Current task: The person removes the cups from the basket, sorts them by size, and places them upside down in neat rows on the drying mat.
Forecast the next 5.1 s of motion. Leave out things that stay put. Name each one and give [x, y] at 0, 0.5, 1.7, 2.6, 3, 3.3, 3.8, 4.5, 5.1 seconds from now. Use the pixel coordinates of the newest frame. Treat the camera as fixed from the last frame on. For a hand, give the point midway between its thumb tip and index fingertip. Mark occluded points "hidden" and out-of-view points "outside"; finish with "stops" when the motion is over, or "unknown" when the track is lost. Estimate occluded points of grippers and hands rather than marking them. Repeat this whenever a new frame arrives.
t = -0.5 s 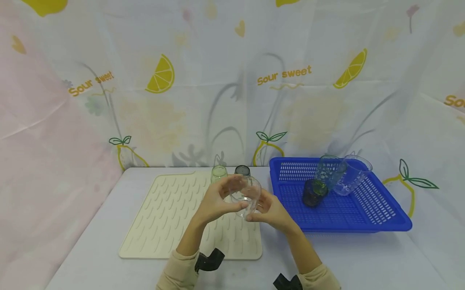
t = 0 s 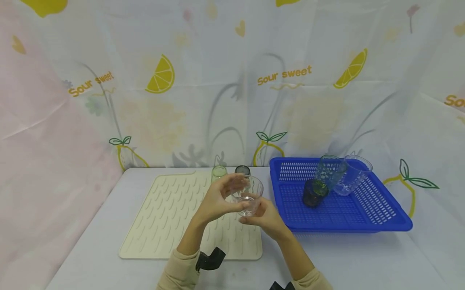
small clear glass: [247, 195] [244, 194] [251, 199] [247, 190] [239, 187] [232, 183] [220, 179] [205, 181] [193, 184]
left hand: [243, 190] [237, 191] [245, 210] [224, 215] [190, 230] [155, 238] [128, 251] [128, 252] unknown
right hand: [236, 211] [246, 205] [252, 188] [240, 186] [233, 181] [227, 177] [213, 175] [198, 176] [187, 180]

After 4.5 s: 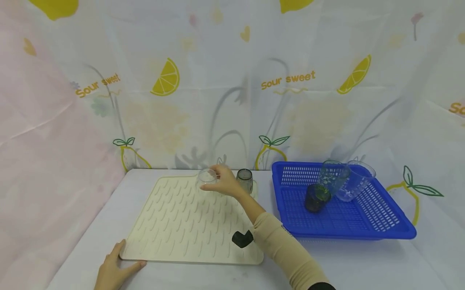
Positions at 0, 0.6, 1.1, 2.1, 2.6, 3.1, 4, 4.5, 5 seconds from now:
small clear glass: [207, 184] [196, 186] [195, 182] [198, 182] stops
right hand: [201, 178] [190, 182] [190, 177] [194, 175] [194, 173] [205, 176] [243, 185] [271, 189] [301, 184]

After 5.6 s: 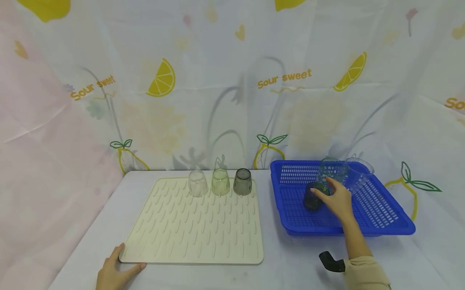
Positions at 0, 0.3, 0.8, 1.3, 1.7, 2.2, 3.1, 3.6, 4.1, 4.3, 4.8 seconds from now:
amber glass: [315, 196] [315, 196] [313, 197] [309, 199] [306, 201] [307, 205] [306, 205] [306, 199] [297, 196] [286, 202] [259, 213]
right hand: [316, 184] [314, 188] [311, 193] [307, 197] [303, 200] [303, 203] [302, 203] [304, 194] [295, 193] [284, 198] [258, 209]

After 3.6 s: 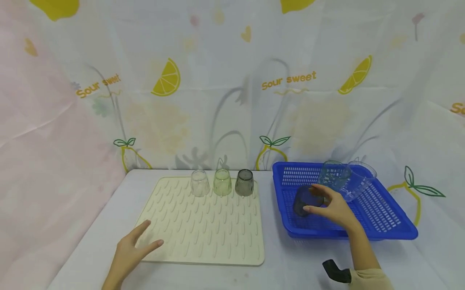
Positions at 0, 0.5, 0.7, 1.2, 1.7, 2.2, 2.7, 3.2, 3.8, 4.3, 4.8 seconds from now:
amber glass: [308, 201] [299, 197] [288, 204] [261, 214] [258, 215] [256, 218] [254, 213] [249, 213] [253, 215] stops
left hand: [151, 232] [204, 210] [219, 207] [249, 209] [253, 210] [255, 215] [253, 208] [245, 210] [239, 214] [241, 217] [243, 222]
right hand: [306, 196] [298, 195] [286, 200] [260, 210] [256, 212] [256, 213] [245, 227] [250, 227] [260, 217] [263, 214] [259, 209]

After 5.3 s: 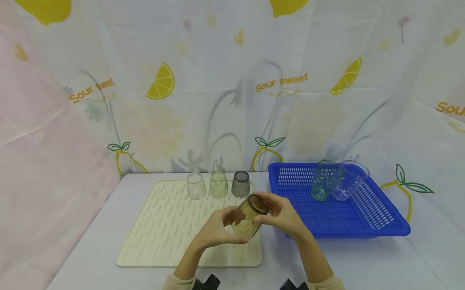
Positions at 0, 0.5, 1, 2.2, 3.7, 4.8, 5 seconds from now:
amber glass: [250, 216] [249, 216] [247, 214] [237, 208] [212, 204] [182, 199] [180, 197]
left hand: [243, 227] [246, 231] [240, 227] [134, 248] [127, 258] stops
right hand: [250, 207] [242, 207] [240, 208] [230, 201] [206, 196] [174, 193] [172, 191]

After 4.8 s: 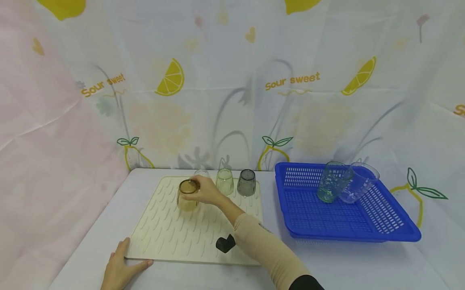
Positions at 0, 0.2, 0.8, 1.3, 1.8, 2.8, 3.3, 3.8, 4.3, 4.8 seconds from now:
amber glass: [188, 195] [187, 193] [182, 188] [180, 184] stops
right hand: [181, 189] [179, 187] [177, 181] [175, 178] [174, 180] [175, 179] [173, 181] [177, 180] [186, 185] [197, 186]

